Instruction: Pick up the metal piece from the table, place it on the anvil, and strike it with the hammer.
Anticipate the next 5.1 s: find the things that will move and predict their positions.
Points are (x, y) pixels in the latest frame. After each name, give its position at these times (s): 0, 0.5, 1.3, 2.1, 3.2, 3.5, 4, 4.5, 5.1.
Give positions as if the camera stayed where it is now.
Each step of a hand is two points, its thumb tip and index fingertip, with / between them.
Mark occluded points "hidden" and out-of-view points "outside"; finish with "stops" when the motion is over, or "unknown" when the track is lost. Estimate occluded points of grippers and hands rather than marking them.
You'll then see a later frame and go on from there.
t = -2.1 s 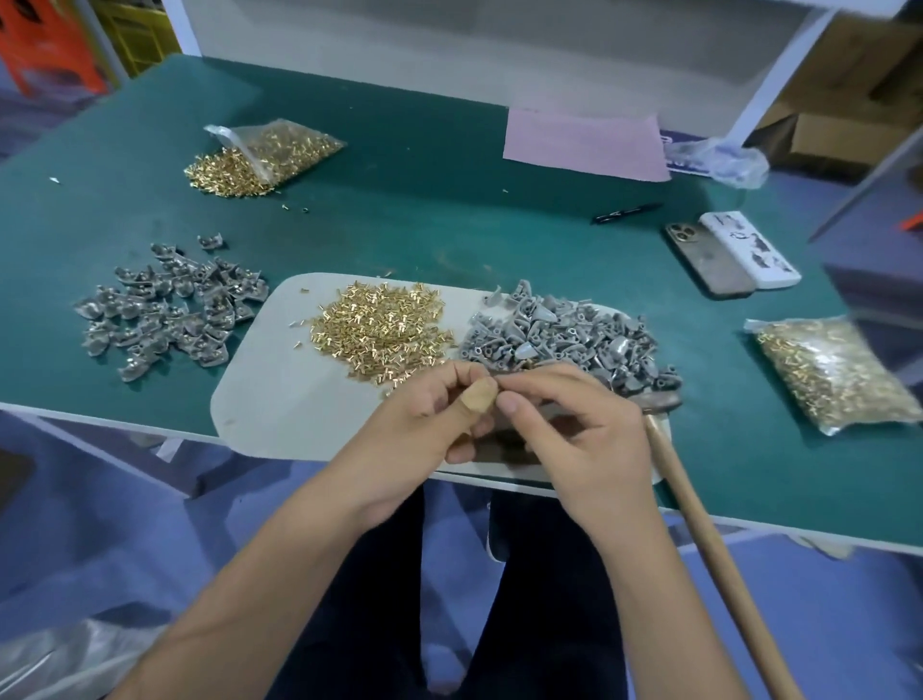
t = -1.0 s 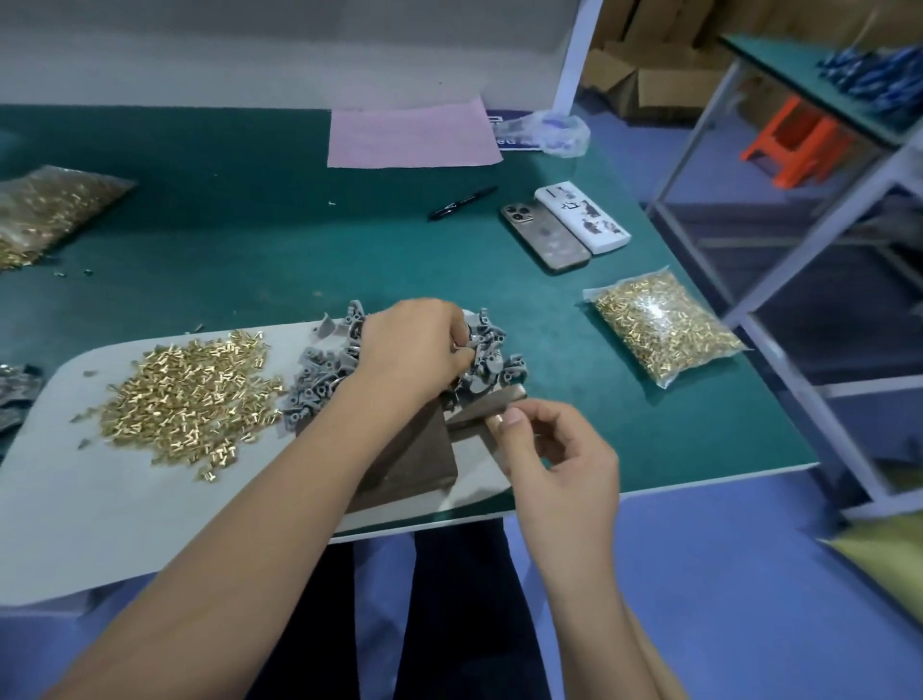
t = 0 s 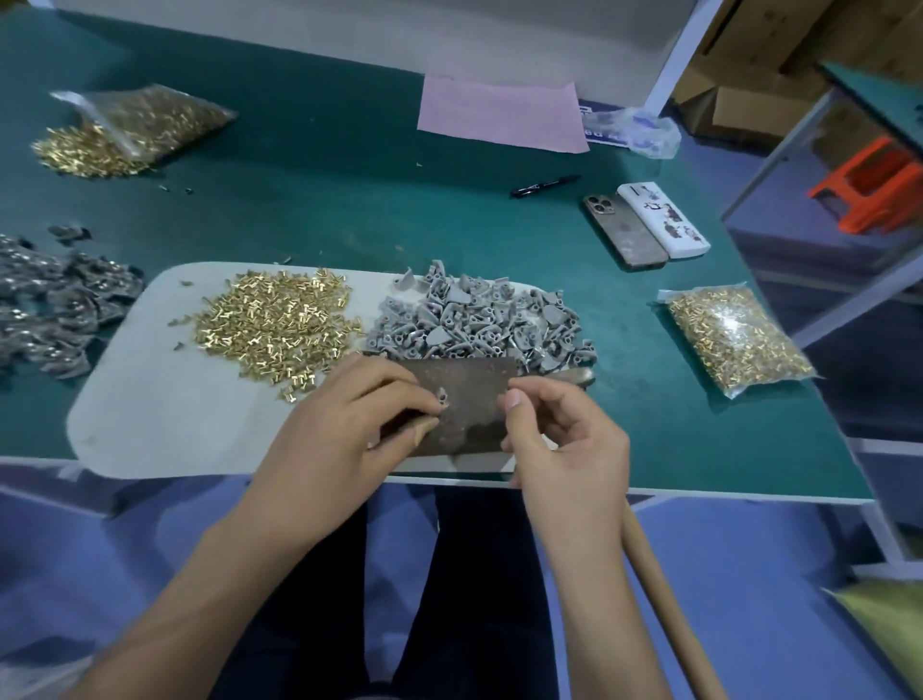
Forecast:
hammer with wooden handle: (635, 537) (635, 537) (635, 537) (635, 537) (573, 431) (569, 413) (510, 383) (481, 415) (500, 406)
small grey metal piece: (441, 395) (428, 413) (442, 406) (440, 407) (452, 410) stops
left hand: (432, 417)/(435, 400) (422, 425)/(429, 375) (436, 416)/(438, 383) (430, 412)/(439, 403) (439, 404)/(439, 399) (443, 401)/(439, 392) stops
right hand: (513, 397)/(509, 392) (460, 401)/(454, 401) (479, 396)/(471, 400) (458, 402)/(457, 416) (594, 445)/(594, 433) (591, 417)/(591, 396) (568, 378)/(537, 371) (532, 422)/(510, 396) (547, 417)/(525, 390)

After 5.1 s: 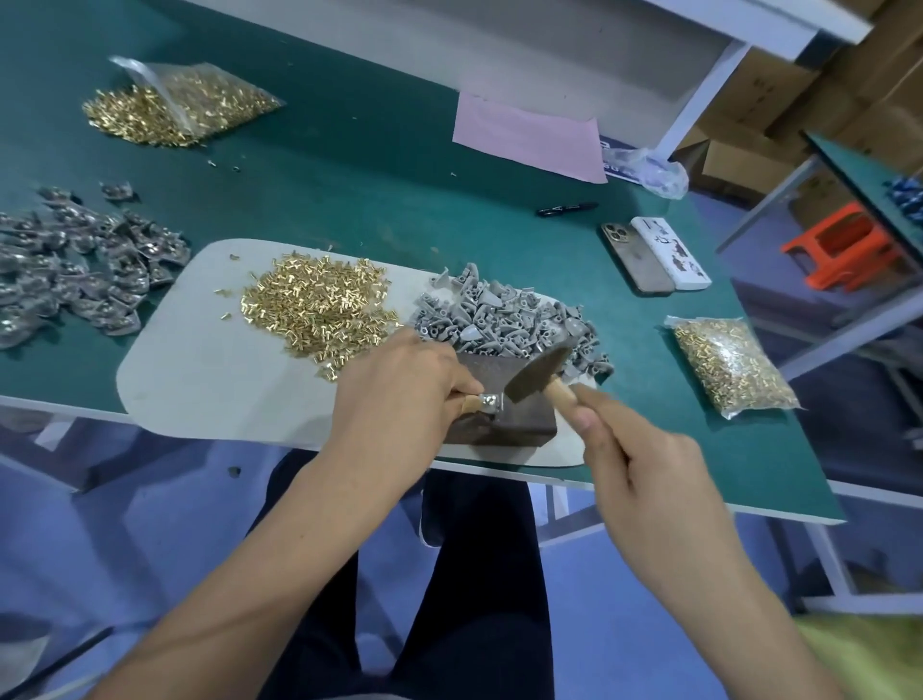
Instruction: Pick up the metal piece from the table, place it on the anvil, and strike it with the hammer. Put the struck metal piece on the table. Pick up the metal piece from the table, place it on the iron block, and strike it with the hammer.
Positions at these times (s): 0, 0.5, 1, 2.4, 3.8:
hammer with wooden handle: (558, 393) (561, 387) (546, 397) (600, 426) (600, 426)
small grey metal piece: (492, 403) (491, 401) (490, 401) (472, 377) (99, 311)
left hand: (489, 391)/(484, 378) (483, 386)/(477, 385) (478, 406)/(467, 396) (456, 390)/(451, 382) (76, 317)/(78, 335)
right hand: (595, 407)/(567, 385) (594, 407)/(562, 374) (581, 412)/(557, 384) (480, 387)/(478, 354) (115, 306)/(104, 298)

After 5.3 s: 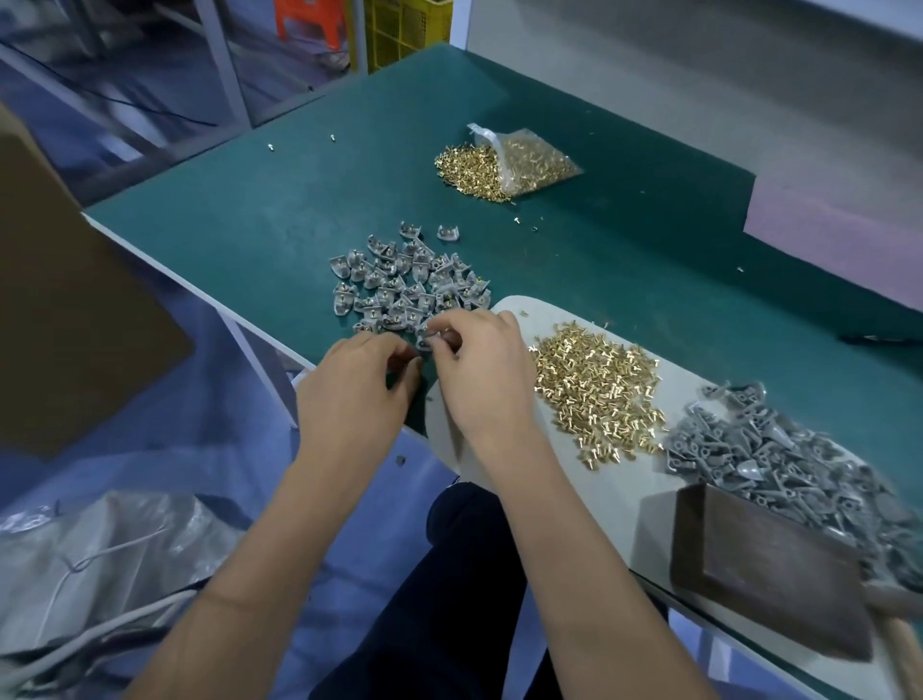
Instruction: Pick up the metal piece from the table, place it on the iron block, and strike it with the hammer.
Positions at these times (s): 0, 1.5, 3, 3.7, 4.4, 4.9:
small grey metal piece: hidden hidden (683, 467) (770, 494) (772, 555) (764, 550)
left hand: (411, 354)/(408, 358) (601, 451)/(588, 449) (684, 473)/(695, 449) (761, 495)/(788, 484) (771, 561)/(771, 546) (760, 556)/(764, 542)
right hand: (439, 332)/(431, 327) (702, 486)/(696, 480) (800, 497)/(806, 497) (816, 501)/(821, 502) (790, 564)/(786, 564) (789, 559)/(772, 564)

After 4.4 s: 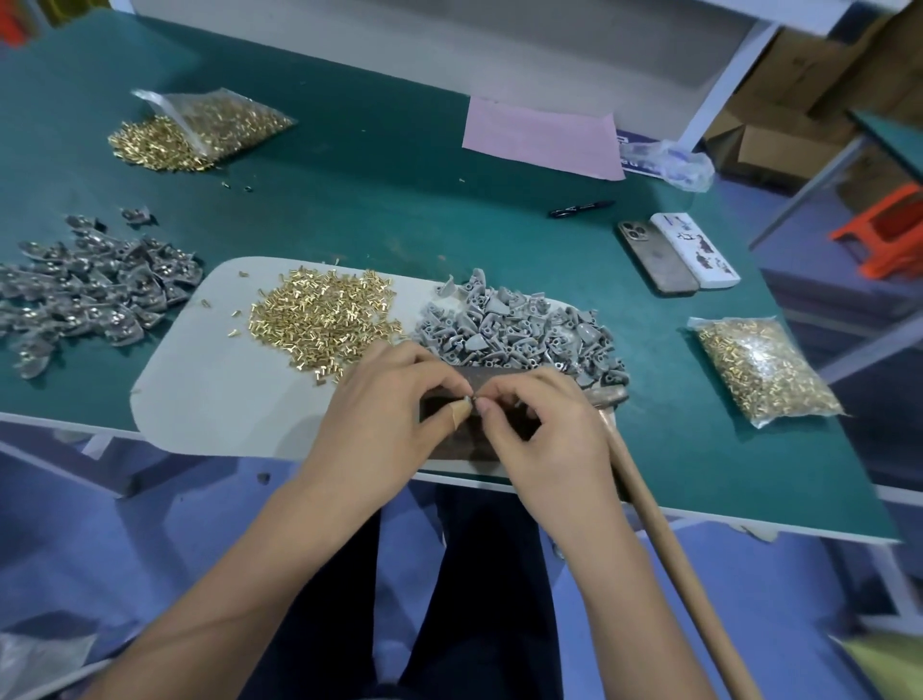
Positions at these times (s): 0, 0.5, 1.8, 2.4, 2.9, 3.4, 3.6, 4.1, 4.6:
hammer with wooden handle: (623, 459) (623, 459) (629, 413) (587, 378) (585, 379) (574, 387) (559, 405) (552, 413) (634, 414)
small grey metal piece: (472, 400) (469, 399) (505, 412) (505, 410) (505, 412) (505, 413) (502, 413) (498, 418) (505, 412)
left hand: (472, 405)/(470, 393) (467, 405)/(465, 393) (499, 405)/(490, 397) (501, 402)/(495, 391) stops
right hand: (486, 401)/(480, 402) (487, 398)/(478, 408) (638, 442)/(622, 427) (606, 403)/(582, 375) (602, 410)/(586, 382) (590, 409)/(572, 382) (573, 425)/(560, 399) (570, 428)/(554, 393) (650, 448)/(643, 411)

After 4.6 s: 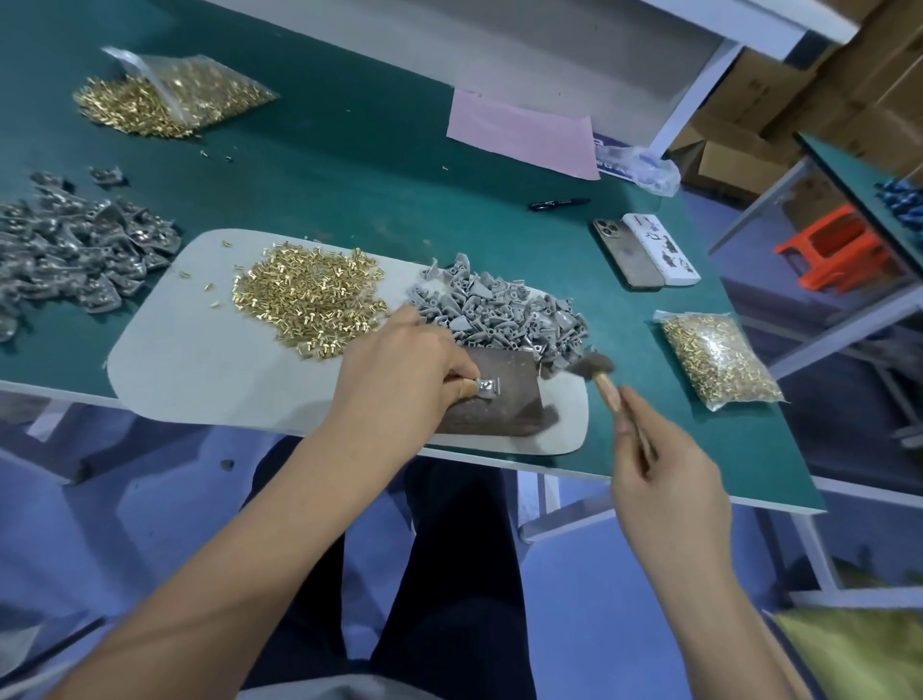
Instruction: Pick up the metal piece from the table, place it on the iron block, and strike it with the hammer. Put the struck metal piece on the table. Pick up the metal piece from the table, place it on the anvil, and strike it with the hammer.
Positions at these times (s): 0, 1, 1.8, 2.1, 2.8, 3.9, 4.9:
hammer with wooden handle: (607, 391) (582, 424) stops
small grey metal piece: (489, 387) (396, 362) (97, 320) (90, 308) hidden hidden hidden
left hand: (485, 378)/(482, 364) (378, 367)/(379, 360) (88, 327)/(71, 310) (79, 321)/(77, 319) (348, 349)/(351, 332) (347, 340)/(348, 339) (457, 318)/(464, 333)
right hand: (621, 422)/(615, 389) (405, 373)/(401, 352) (109, 308)/(101, 309) (100, 294)/(96, 288) (445, 326)/(437, 324) (452, 332)/(443, 330) (461, 335)/(464, 314)

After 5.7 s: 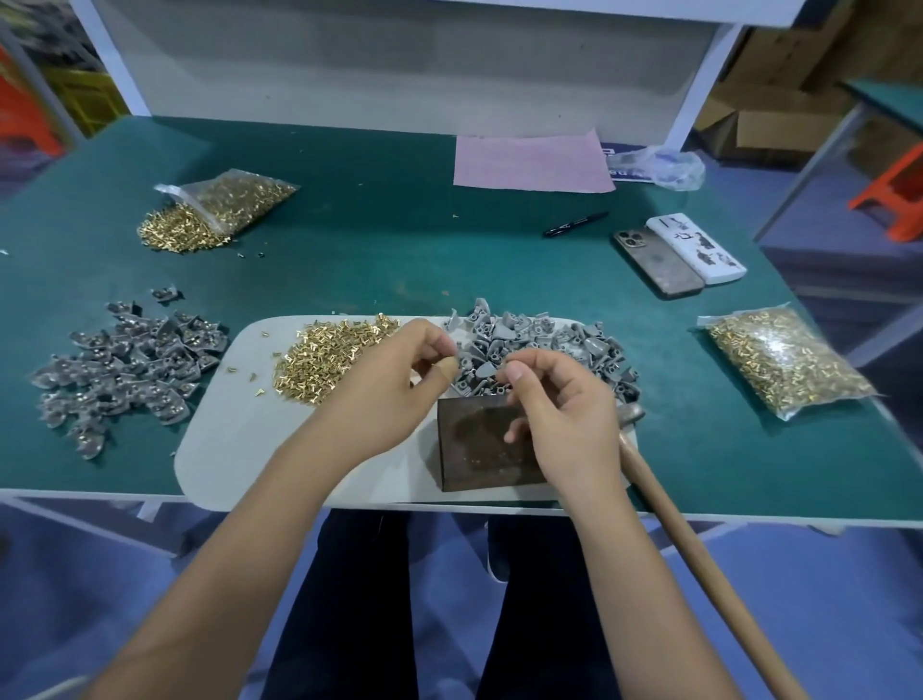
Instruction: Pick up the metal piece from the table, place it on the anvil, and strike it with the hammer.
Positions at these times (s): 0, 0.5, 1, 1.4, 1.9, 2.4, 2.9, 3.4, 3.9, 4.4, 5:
hammer with wooden handle: (639, 471) (639, 471) (639, 471) (639, 471) (639, 471) (639, 471) (632, 452) (560, 391) (544, 412) (546, 417) (562, 415)
small grey metal piece: (460, 361) (498, 399) (493, 427) (484, 424) (483, 421) (483, 423) (499, 427) stops
left hand: (451, 359)/(457, 353) (492, 397)/(503, 380) (480, 429)/(481, 420) (482, 428)/(480, 415) (484, 426)/(479, 411) (482, 424)/(480, 411) (490, 425)/(487, 415) stops
right hand: (514, 367)/(507, 363) (546, 392)/(539, 390) (529, 422)/(521, 423) (492, 416)/(489, 418) (494, 415)/(484, 411) (492, 420)/(483, 418) (648, 467)/(655, 470) (582, 405)/(572, 390) (562, 424)/(553, 402) (566, 430)/(553, 405) (582, 432)/(568, 396)

